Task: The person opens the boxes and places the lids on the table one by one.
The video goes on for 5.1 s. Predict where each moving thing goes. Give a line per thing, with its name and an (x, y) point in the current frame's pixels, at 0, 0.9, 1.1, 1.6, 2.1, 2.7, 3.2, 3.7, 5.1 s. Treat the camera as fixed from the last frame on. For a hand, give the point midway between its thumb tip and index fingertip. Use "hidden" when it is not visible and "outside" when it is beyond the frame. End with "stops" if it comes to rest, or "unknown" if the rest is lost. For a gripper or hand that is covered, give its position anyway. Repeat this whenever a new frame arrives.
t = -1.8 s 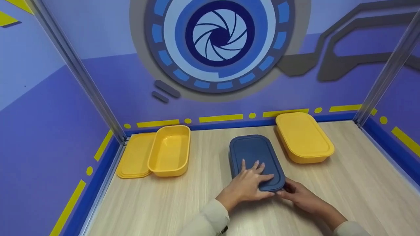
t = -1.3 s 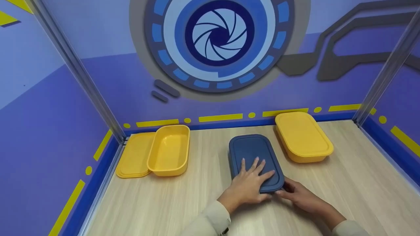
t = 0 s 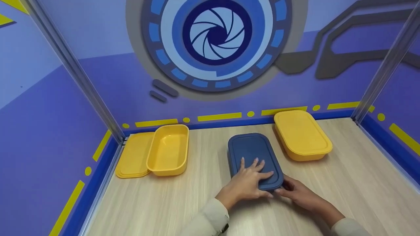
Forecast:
dark blue lid: (254, 159) (254, 159) (254, 159) (255, 159) (255, 158) (254, 158) (254, 157) (254, 156) (228, 142)
left hand: (276, 186) (275, 184) (276, 183) (277, 182) (276, 181) (274, 182) (273, 178) (275, 176) (234, 158)
right hand: (275, 181) (276, 180) (275, 180) (275, 181) (278, 170) (273, 167) stops

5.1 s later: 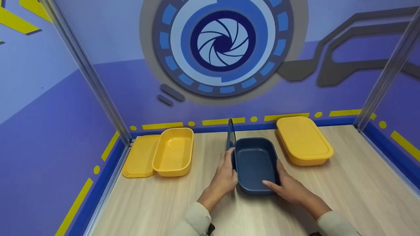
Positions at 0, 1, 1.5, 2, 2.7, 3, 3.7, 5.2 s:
dark blue lid: (231, 144) (216, 156) (216, 157) (211, 157) stops
dark blue plastic box: (257, 165) (257, 165) (257, 166) (257, 165) (256, 165) (250, 158) (244, 148) (245, 147)
left hand: (236, 160) (213, 169) (216, 170) (220, 172) (217, 173) (220, 172) (225, 175) (231, 183)

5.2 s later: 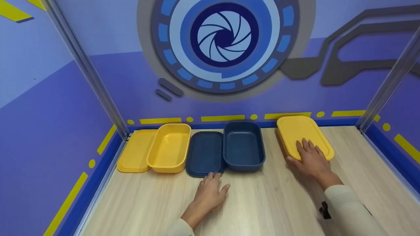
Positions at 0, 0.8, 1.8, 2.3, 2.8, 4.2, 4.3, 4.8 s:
yellow box with lid: (304, 140) (299, 156) (298, 165) stops
left hand: (227, 182) (241, 187) (283, 186) (282, 185) (282, 183) (283, 178) stops
right hand: (293, 152) (287, 171) (285, 180) (285, 180) (285, 179) (285, 174) stops

